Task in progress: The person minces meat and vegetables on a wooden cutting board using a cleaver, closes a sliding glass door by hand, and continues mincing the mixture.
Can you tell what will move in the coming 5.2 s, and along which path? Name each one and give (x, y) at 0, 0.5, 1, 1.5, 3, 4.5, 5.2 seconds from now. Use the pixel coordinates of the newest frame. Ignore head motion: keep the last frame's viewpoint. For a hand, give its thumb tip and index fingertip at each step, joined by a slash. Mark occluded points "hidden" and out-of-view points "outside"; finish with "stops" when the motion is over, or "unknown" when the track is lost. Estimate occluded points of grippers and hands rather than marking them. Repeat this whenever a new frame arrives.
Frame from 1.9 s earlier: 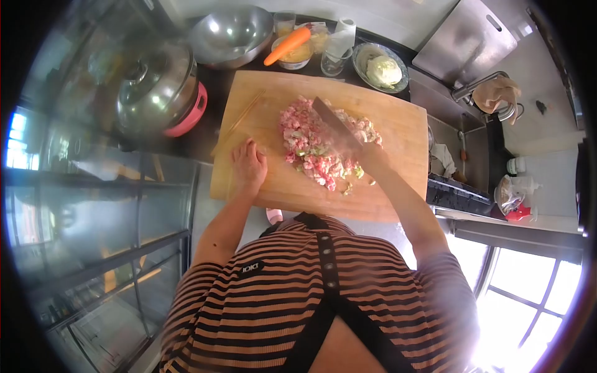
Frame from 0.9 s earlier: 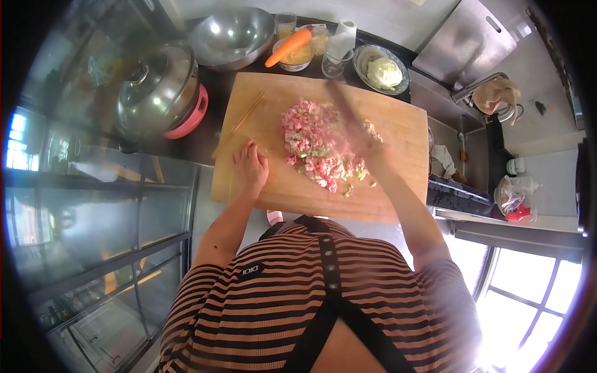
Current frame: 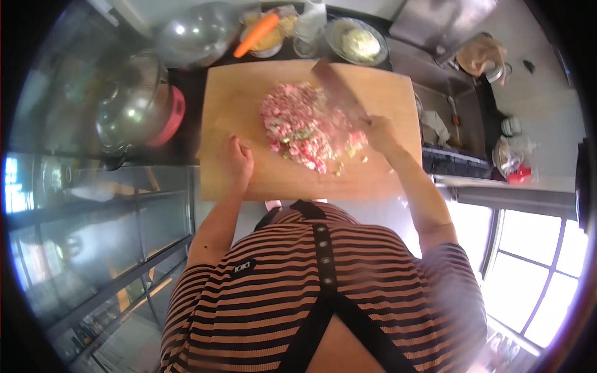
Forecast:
steel cleaver with black handle: (341, 93) (406, 186) (364, 152) (326, 115) (328, 105) (344, 87) (356, 87)
left hand: (242, 146)/(238, 139) (246, 147)/(238, 135) (245, 148)/(241, 139) (241, 147)/(239, 139) (247, 149)/(243, 139) (316, 122)/(304, 128) (324, 115)/(306, 129)
right hand: (357, 123)/(364, 126) (399, 198)/(393, 206) (352, 165)/(346, 174) (328, 148)/(333, 154) (346, 136)/(348, 135) (388, 143)/(398, 135) (389, 144)/(398, 135)

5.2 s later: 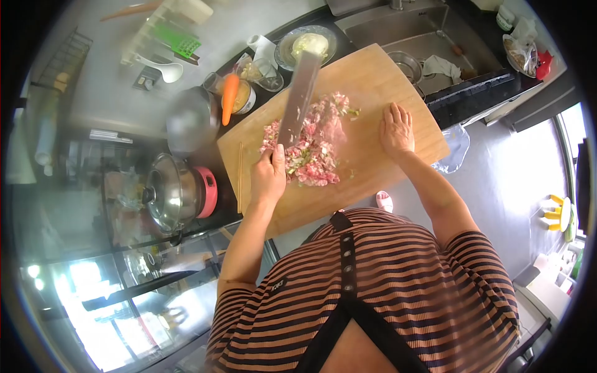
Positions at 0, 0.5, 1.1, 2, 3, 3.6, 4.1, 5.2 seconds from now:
steel cleaver with black handle: (298, 103) (306, 112) (311, 125) (394, 97) (331, 137) (368, 95) (317, 101) (286, 133)
left hand: (279, 145)/(283, 160) (295, 152)/(292, 165) (299, 155)/(296, 171) (257, 196)/(267, 196) stops
right hand: (384, 121)/(389, 107) (385, 121)/(389, 107) (354, 149)/(355, 149) (404, 117)/(408, 122) (360, 163)/(365, 161) (385, 111)/(391, 116) (347, 115)/(351, 117) (319, 143)/(330, 141)

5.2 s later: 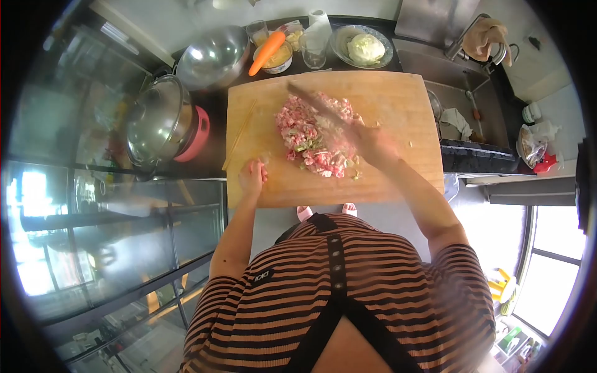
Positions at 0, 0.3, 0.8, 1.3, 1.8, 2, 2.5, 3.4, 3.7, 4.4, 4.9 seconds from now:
steel cleaver with black handle: (324, 111) (326, 99) (392, 114) (410, 139) (362, 103) (337, 121) (333, 120) (335, 106) (325, 117) (337, 119) (347, 112)
left hand: (259, 161)/(263, 166) (258, 161)/(264, 166) (257, 160)/(263, 166) (257, 159)/(263, 166) (258, 160)/(263, 166) (259, 162)/(263, 168) (258, 159)/(264, 164) (258, 159)/(264, 165) (316, 139)/(331, 153) (317, 138)/(301, 151) (320, 129)/(310, 143)
right hand: (353, 135)/(360, 138) (354, 131)/(360, 132) (398, 149)/(398, 156) (410, 159)/(410, 167) (378, 129)/(379, 133) (366, 135)/(369, 136) (359, 135)/(365, 134) (358, 135)/(364, 134) (324, 154)/(328, 150) (404, 140)/(410, 132) (403, 141)/(410, 132)

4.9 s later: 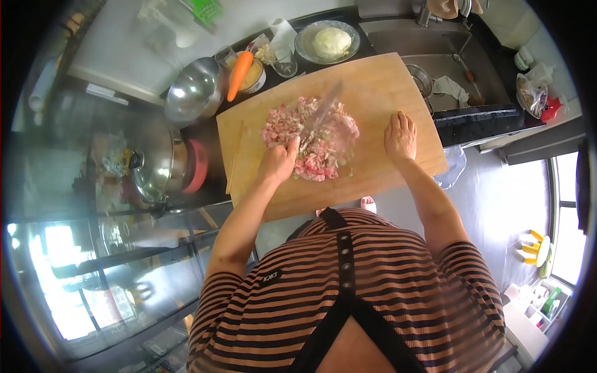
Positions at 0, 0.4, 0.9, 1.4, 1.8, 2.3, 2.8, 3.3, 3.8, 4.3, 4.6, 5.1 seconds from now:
steel cleaver with black handle: (319, 114) (320, 109) (304, 99) (324, 123) (315, 124) (307, 127) (298, 106) (316, 124) (305, 108) (305, 118) (308, 107) (323, 124)
left hand: (295, 139)/(292, 153) (296, 138)/(292, 152) (288, 141)/(289, 150) (302, 145)/(294, 163) (295, 149)/(290, 163) (286, 150)/(288, 162) (287, 145)/(288, 164) (296, 150)/(288, 163) (284, 141)/(283, 161) (289, 150)/(288, 164) (289, 146)/(291, 157) (308, 148)/(299, 159)
right hand: (390, 126)/(395, 115) (391, 126)/(395, 115) (391, 125)/(396, 115) (390, 128)/(395, 116) (358, 92)/(356, 86) (343, 91)/(344, 85) (376, 106)/(380, 108) (385, 119)/(389, 121) stops

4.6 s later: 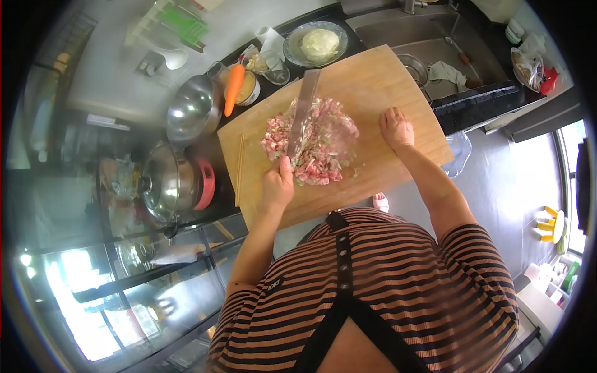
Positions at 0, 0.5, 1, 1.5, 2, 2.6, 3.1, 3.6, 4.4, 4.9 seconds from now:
steel cleaver with black handle: (302, 114) (320, 128) (311, 110) (318, 118) (315, 122) (306, 126) (288, 126) (293, 108) (319, 135) (364, 177)
left hand: (288, 155)/(293, 165) (308, 154)/(301, 166) (291, 146)/(295, 163) (304, 151)/(302, 165) (297, 147)/(293, 165) (292, 163)/(292, 176) (278, 164)/(287, 183) (269, 153)/(275, 163) (296, 165)/(295, 175) (335, 195)/(322, 200)
right hand: (383, 115)/(386, 116) (383, 115)/(387, 116) (384, 115)/(387, 116) (383, 114)/(388, 116) (384, 111)/(388, 114) (368, 50)/(365, 48) (356, 53)/(354, 53) (381, 116)/(383, 116) (401, 139)/(401, 139) (408, 136)/(404, 139)

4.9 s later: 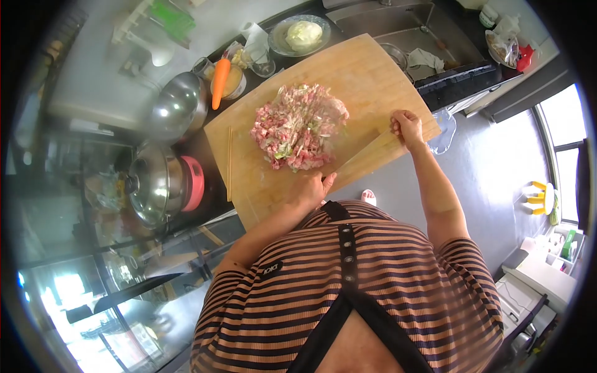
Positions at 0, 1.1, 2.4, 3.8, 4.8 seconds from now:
steel cleaver with black handle: (359, 154) (305, 86) (308, 103) (358, 88) (295, 138)
pile of minced meat and vegetables: (298, 126) (298, 126) (298, 126) (298, 126) (286, 117)
left hand: (333, 174)/(319, 182) (287, 124)/(286, 140) (290, 126)/(283, 142) (289, 149)/(297, 142) (239, 163)/(234, 160)
right hand: (396, 114)/(393, 116) (394, 112)/(392, 116) (395, 112)/(392, 115) (360, 127)/(362, 137) (331, 150)/(331, 145)

